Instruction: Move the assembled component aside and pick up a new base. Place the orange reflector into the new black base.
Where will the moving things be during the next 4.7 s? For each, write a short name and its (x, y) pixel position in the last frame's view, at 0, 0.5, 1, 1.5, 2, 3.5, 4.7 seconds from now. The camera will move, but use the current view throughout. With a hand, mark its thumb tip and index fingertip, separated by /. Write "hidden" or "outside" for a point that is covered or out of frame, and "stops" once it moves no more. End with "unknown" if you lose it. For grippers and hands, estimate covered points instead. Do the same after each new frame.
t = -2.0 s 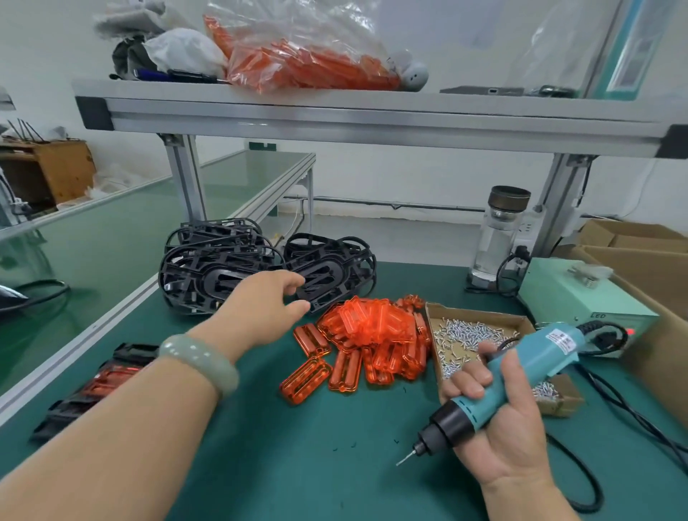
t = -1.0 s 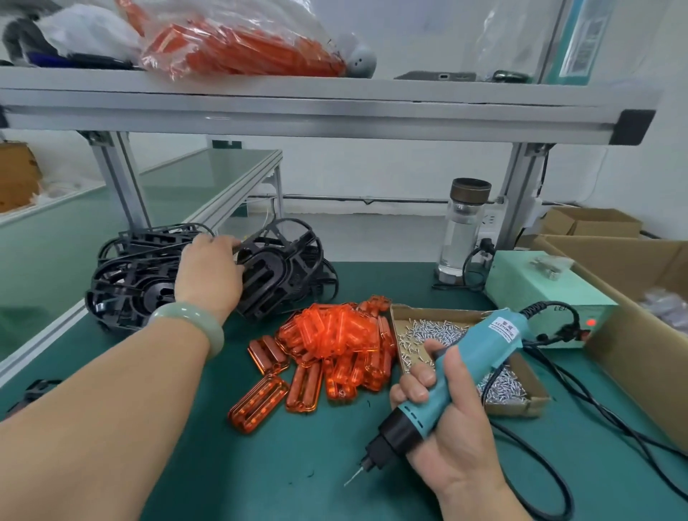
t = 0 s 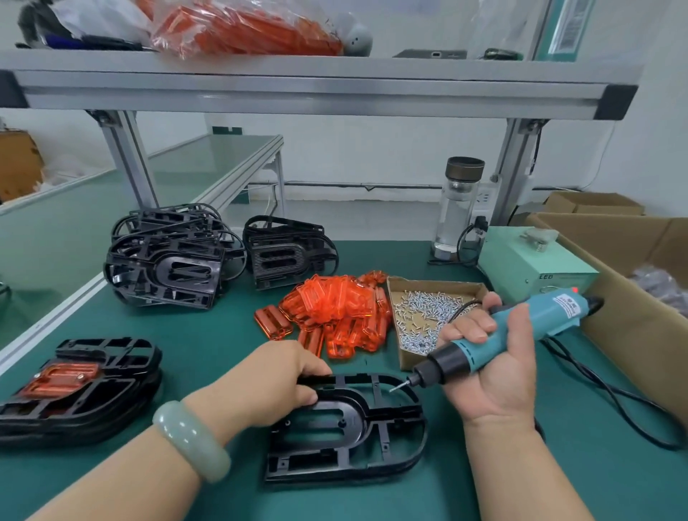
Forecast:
teal electric screwdriver: (500, 338) (492, 337) (484, 336) (484, 340) (479, 339) stops
orange reflector: hidden hidden (303, 290) (325, 316) (339, 321) (326, 341) (339, 371)
left hand: (319, 391)/(337, 379) (315, 321)/(318, 303) (296, 277)/(303, 265) (298, 292)/(336, 300) (348, 340)/(340, 312) (342, 367)/(346, 305) (337, 369)/(357, 340)
right hand: (516, 300)/(490, 297) (505, 299)/(481, 298) (494, 300)/(471, 298) (492, 302)/(467, 301) (487, 304)/(464, 303) (486, 305)/(462, 302) (481, 304)/(459, 303)

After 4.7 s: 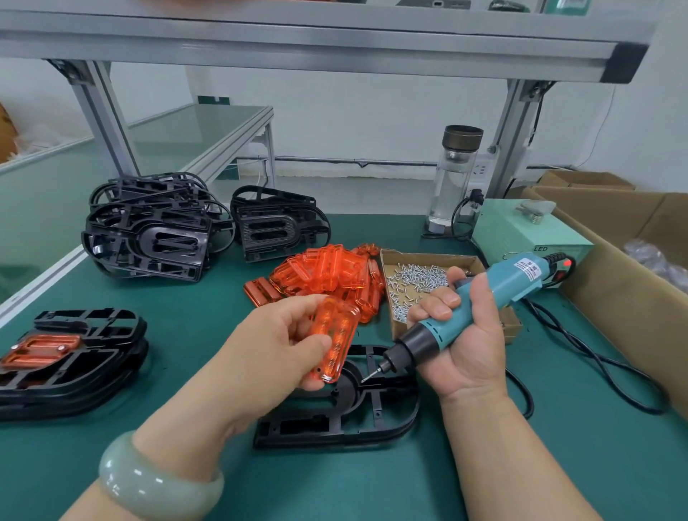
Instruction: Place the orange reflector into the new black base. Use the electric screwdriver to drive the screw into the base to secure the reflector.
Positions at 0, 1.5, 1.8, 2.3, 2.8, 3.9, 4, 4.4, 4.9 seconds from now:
teal electric screwdriver: (471, 309) (474, 311) (473, 310) (478, 309) (496, 306) (488, 304) (487, 305) stops
black plastic base: (339, 400) (338, 396) (339, 397) (352, 401) (357, 403) stops
orange reflector: (331, 339) (314, 395) (314, 398) (328, 400) (350, 384) stops
left hand: (329, 338)/(350, 308) (319, 365)/(321, 368) (315, 366)/(320, 371) (327, 386)/(339, 378) (387, 288)/(400, 279) (416, 274)/(418, 279) (414, 267)/(415, 279) (417, 248)/(422, 246) (330, 330)/(332, 317)
right hand: (477, 273)/(454, 272) (479, 272)/(457, 272) (479, 272)/(456, 273) (486, 272)/(461, 269) (505, 270)/(481, 267) (500, 269)/(477, 266) (501, 269)/(476, 267) (499, 269)/(474, 267) (501, 269)/(482, 275)

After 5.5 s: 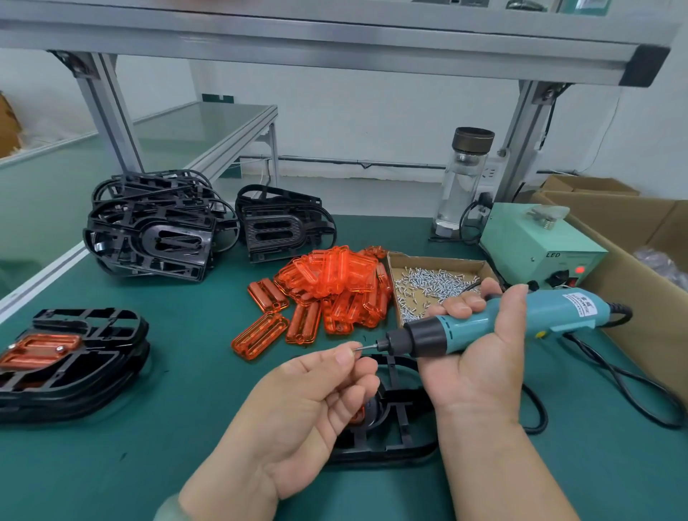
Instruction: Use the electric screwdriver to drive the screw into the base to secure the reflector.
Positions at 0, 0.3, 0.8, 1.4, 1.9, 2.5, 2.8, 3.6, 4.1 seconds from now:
teal electric screwdriver: (497, 323) (497, 323) (503, 323) (503, 322) (509, 297) (477, 281) (469, 268) (432, 256) (427, 258)
small silver screw: (356, 350) (357, 349) (358, 348) (353, 353) (372, 380) (366, 397) (362, 397) stops
left hand: (353, 355)/(363, 352) (354, 354)/(366, 355) (351, 342)/(365, 355) (329, 345)/(334, 337) (348, 390)/(350, 391) (348, 389)/(357, 384) (348, 387)/(358, 378) stops
right hand: (515, 276)/(491, 287) (516, 278)/(492, 285) (516, 277)/(493, 282) (513, 276)/(490, 281) (478, 264)/(475, 275) (432, 265)/(432, 271) (410, 265)/(412, 262) (366, 276)/(373, 260) (353, 287)/(360, 269)

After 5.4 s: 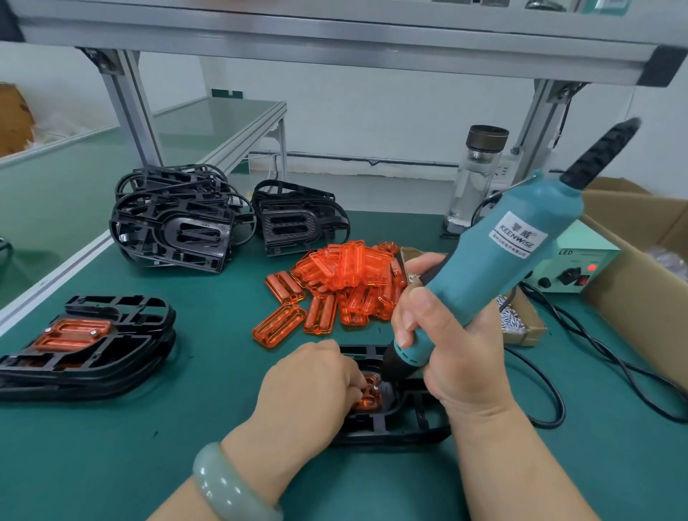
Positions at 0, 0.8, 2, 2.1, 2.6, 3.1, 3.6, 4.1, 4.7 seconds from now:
teal electric screwdriver: (484, 269) (564, 286) (555, 291) (547, 292) (519, 299) (495, 304) stops
left hand: (367, 374)/(373, 360) (415, 290)/(423, 275) (434, 275)/(437, 274) (440, 270)/(443, 275) (399, 259)/(408, 250) (349, 315)/(361, 323) (362, 325)/(374, 337) (360, 316)/(371, 324) (364, 319)/(373, 336)
right hand: (410, 283)/(410, 261) (528, 257)/(520, 249) (526, 265)/(515, 256) (520, 266)/(509, 260) (520, 262)/(498, 260) (516, 263)/(487, 270) stops

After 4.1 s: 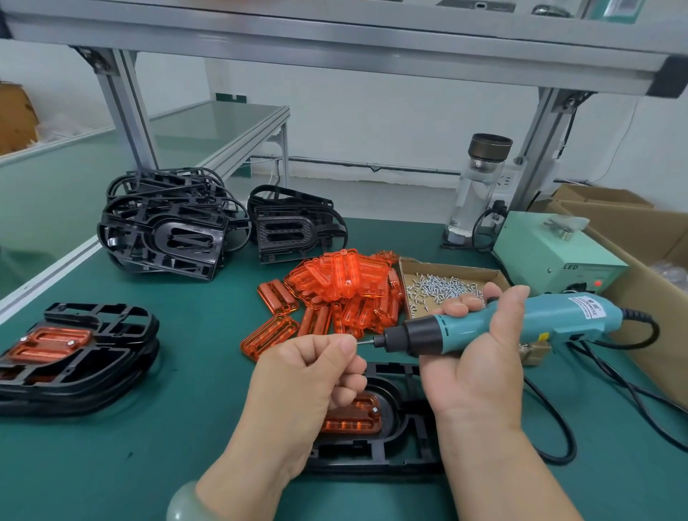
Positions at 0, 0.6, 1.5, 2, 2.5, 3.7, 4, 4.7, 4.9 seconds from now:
teal electric screwdriver: (499, 324) (496, 327) (498, 330) (505, 318) (470, 305) (441, 289) (418, 278) (373, 260) (375, 261)
small silver screw: (358, 343) (359, 344) (357, 346) (353, 363) (334, 405) (325, 408) stops
left hand: (353, 333)/(364, 342) (356, 338)/(366, 355) (351, 345)/(361, 350) (317, 409)/(320, 386) (335, 422)/(335, 382) (334, 419)/(334, 378) (335, 420)/(335, 379) (344, 424)/(335, 425) (346, 425)/(340, 409)
right hand: (519, 281)/(492, 285) (519, 284)/(489, 289) (518, 283)/(490, 293) (506, 277)/(487, 285) (444, 274)/(431, 284) (389, 282)/(391, 273) (362, 281)/(363, 264) (307, 288)/(310, 260) (313, 295)/(317, 274)

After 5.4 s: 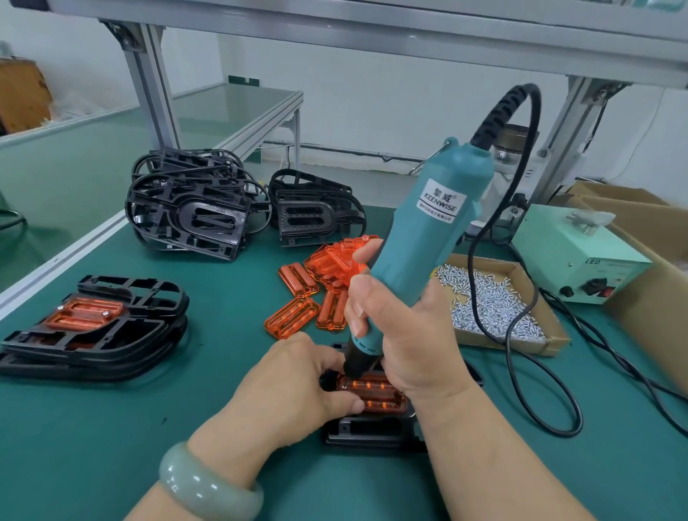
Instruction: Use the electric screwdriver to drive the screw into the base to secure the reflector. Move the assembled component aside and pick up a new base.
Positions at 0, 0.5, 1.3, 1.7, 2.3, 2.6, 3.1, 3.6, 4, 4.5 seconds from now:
teal electric screwdriver: (419, 249) (423, 255) (495, 254) (562, 267) hidden hidden hidden hidden (525, 316) (527, 312)
black plastic base: (393, 403) (394, 403) (394, 401) (397, 400) hidden hidden hidden hidden (112, 302) (105, 301)
left hand: (373, 401)/(369, 382) (373, 402)/(369, 386) (369, 398)/(366, 364) (364, 398)/(361, 361) unknown
right hand: (352, 278)/(353, 256) (355, 278)/(360, 255) (409, 255)/(425, 234) (501, 242)/(506, 239) unknown

